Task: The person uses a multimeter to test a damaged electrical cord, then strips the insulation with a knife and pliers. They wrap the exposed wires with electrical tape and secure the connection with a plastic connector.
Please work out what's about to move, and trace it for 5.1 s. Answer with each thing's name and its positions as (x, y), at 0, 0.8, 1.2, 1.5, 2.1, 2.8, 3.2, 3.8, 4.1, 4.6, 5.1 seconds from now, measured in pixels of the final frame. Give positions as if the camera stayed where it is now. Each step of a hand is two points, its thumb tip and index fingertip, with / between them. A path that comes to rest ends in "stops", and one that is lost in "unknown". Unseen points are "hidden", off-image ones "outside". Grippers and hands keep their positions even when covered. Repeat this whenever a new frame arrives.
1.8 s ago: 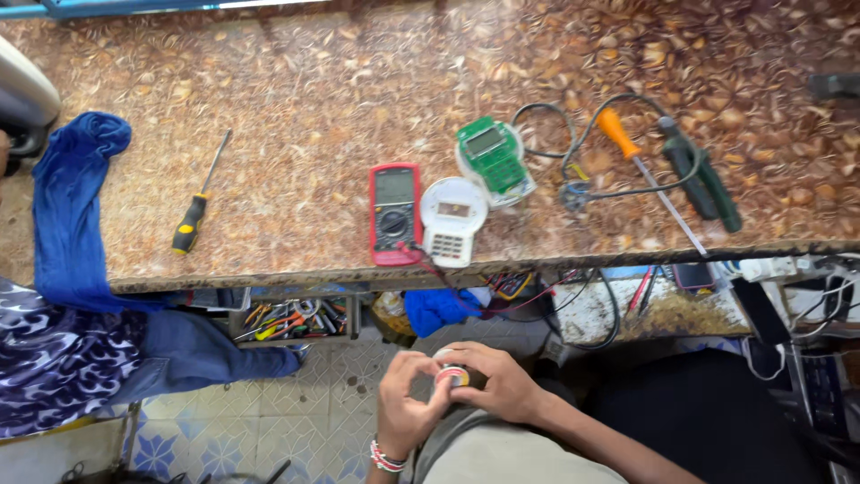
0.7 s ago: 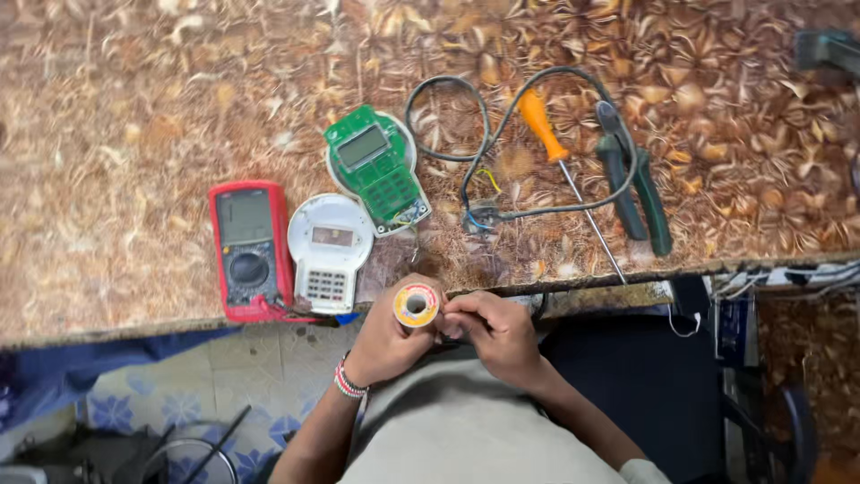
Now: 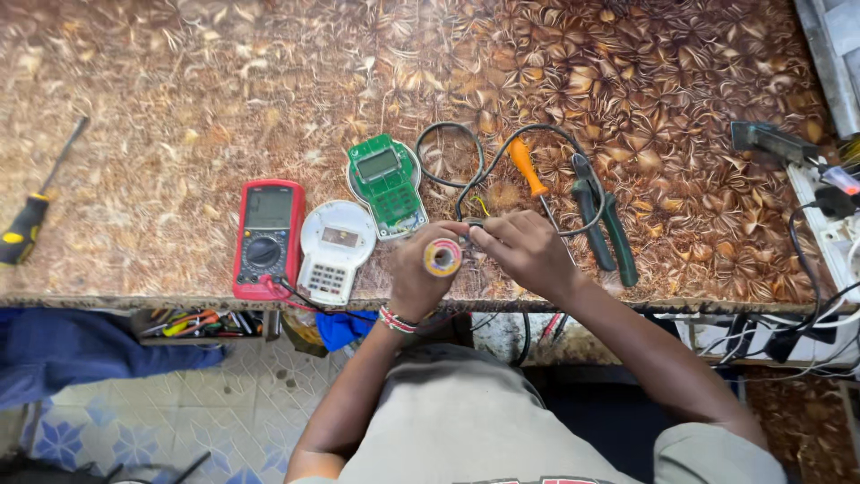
solder wire spool: (442, 257) (457, 257) (456, 257) (455, 253) (448, 245) (459, 249) (419, 261) (420, 261) (441, 262) (452, 263) (446, 257)
black-handled soldering iron: (841, 181) (841, 181) (841, 181) (841, 181) (841, 181) (841, 181) (841, 181) outside (584, 264) (548, 235) (527, 246)
left hand: (468, 255)/(462, 253) (476, 253)/(475, 251) (480, 249)/(475, 251) (483, 245)/(478, 248) (480, 234)/(470, 243) (494, 235)/(482, 246) (453, 266)/(436, 254) (444, 275)/(447, 281) (464, 272)/(457, 272) (475, 276)/(468, 269) (484, 265)/(481, 247)
right hand: (484, 246)/(478, 241) (493, 250)/(489, 242) (488, 251)/(490, 230) (498, 231)/(494, 251) (493, 239)/(493, 233) (494, 227)/(493, 250) (772, 202)/(756, 206) outside/(859, 238) (573, 256)/(574, 264) (509, 246)/(522, 250) (486, 260)/(500, 259)

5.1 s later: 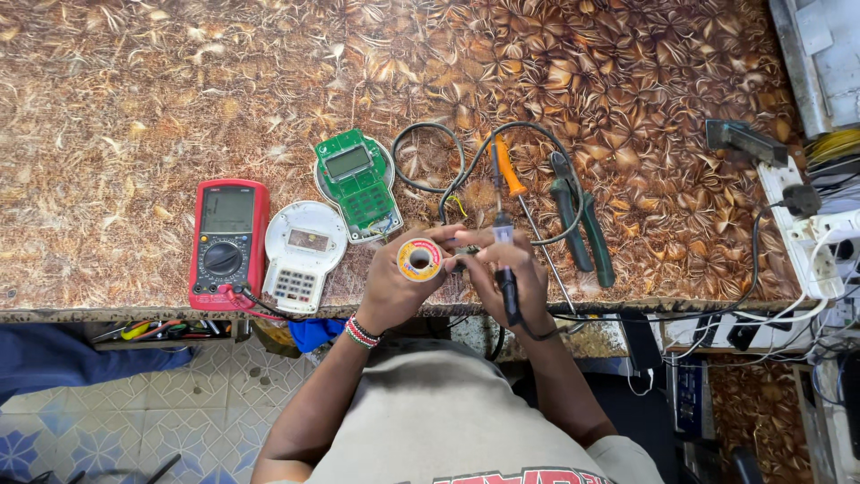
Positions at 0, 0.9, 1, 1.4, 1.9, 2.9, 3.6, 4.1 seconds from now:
solder wire spool: (419, 259) (380, 249) (380, 248) (389, 243) stops
black-handled soldering iron: (504, 249) (591, 290) (592, 295) (554, 282) stops
left hand: (459, 268)/(456, 248) (425, 249)/(416, 253) (428, 249)/(419, 251) (435, 245)/(426, 244) stops
right hand: (462, 262)/(476, 263) (573, 319)/(591, 265) (597, 321)/(596, 279) (564, 290)/(549, 267) (558, 293)/(547, 269) (559, 294)/(549, 270) (562, 290)/(551, 265) (571, 292)/(557, 267)

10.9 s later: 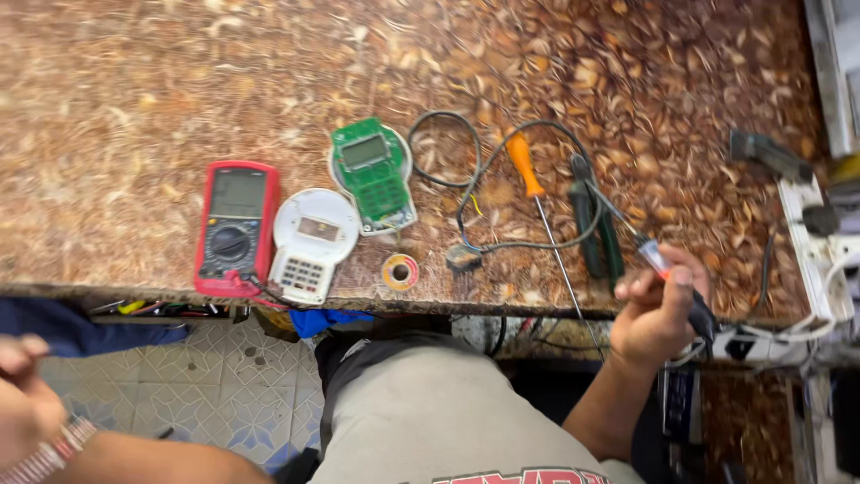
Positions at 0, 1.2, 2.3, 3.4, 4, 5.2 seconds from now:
black-handled soldering iron: (658, 262) (577, 322) (516, 269) (451, 346) (452, 349) (435, 345)
flat metal file: hidden (481, 327) (711, 395) (514, 344) (513, 319) (511, 321)
right hand: (681, 281)/(667, 263) (506, 354)/(546, 331) (658, 438)/(587, 417) (520, 382)/(521, 356) (516, 359)/(516, 340) (519, 366)/(521, 339)

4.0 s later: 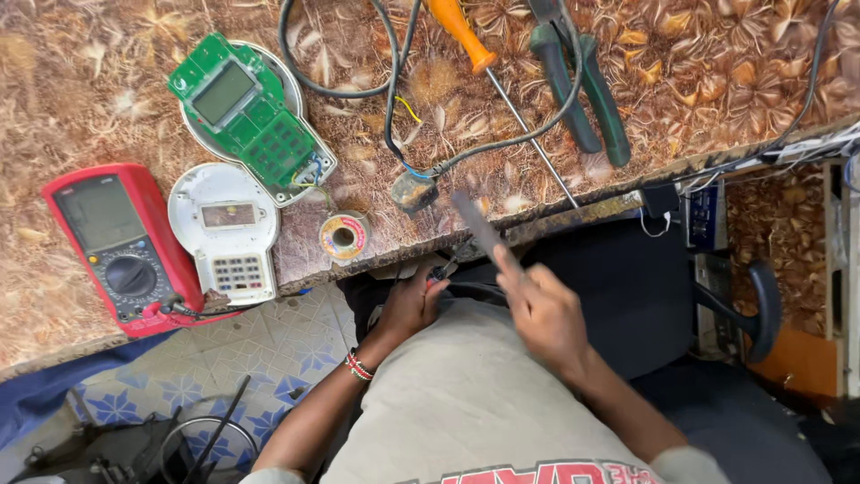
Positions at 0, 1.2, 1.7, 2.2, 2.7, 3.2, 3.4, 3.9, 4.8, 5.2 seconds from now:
solder wire spool: (344, 237) (344, 237) (344, 237) (344, 237) (344, 237) (344, 237) (344, 237) (322, 255) (372, 209) (358, 221)
black-handled soldering iron: (438, 274) (417, 282) (419, 282) (419, 320) (404, 296) (483, 261) (532, 224) (607, 234) (596, 230) (605, 219)
flat metal file: (489, 239) (487, 241) (489, 249) (694, 125) (657, 71) stops
left hand: (445, 290)/(437, 281) (405, 277)/(417, 310) (414, 273)/(415, 311) (412, 319)/(431, 349) (417, 318)/(435, 298) (480, 315)/(499, 300) (414, 313)/(395, 291) (352, 267)/(316, 262) (409, 240)/(403, 210) (415, 234)/(410, 219)
right hand: (501, 287)/(497, 265) (507, 291)/(502, 262) (504, 299)/(498, 270) (663, 157)/(719, 119) (638, 275)/(583, 245) (509, 311)/(517, 259) (558, 292)/(561, 239) (606, 247)/(606, 209) (582, 233)/(571, 210) (624, 226)/(615, 200)

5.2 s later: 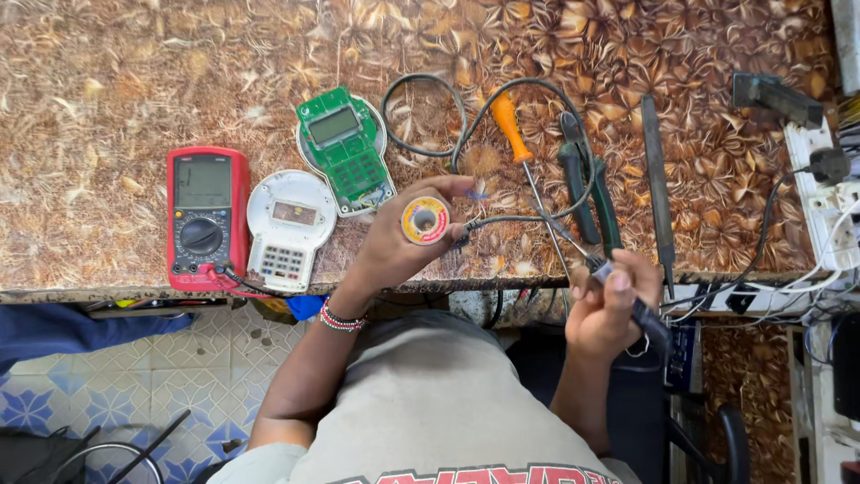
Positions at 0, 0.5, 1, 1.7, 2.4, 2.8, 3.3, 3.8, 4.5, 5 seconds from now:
black-handled soldering iron: (609, 277) (585, 253) (577, 250) (576, 250) (578, 250) (590, 252) (580, 251) (579, 250) (578, 251) (613, 250)
right hand: (623, 284)/(618, 265) (603, 255)/(590, 255) (596, 252)/(578, 250) (598, 252)/(578, 248) (599, 252)/(577, 247) (611, 256)/(589, 249) (602, 255)/(581, 249) (600, 254)/(579, 248) (600, 254)/(578, 248) (643, 256)/(620, 249)

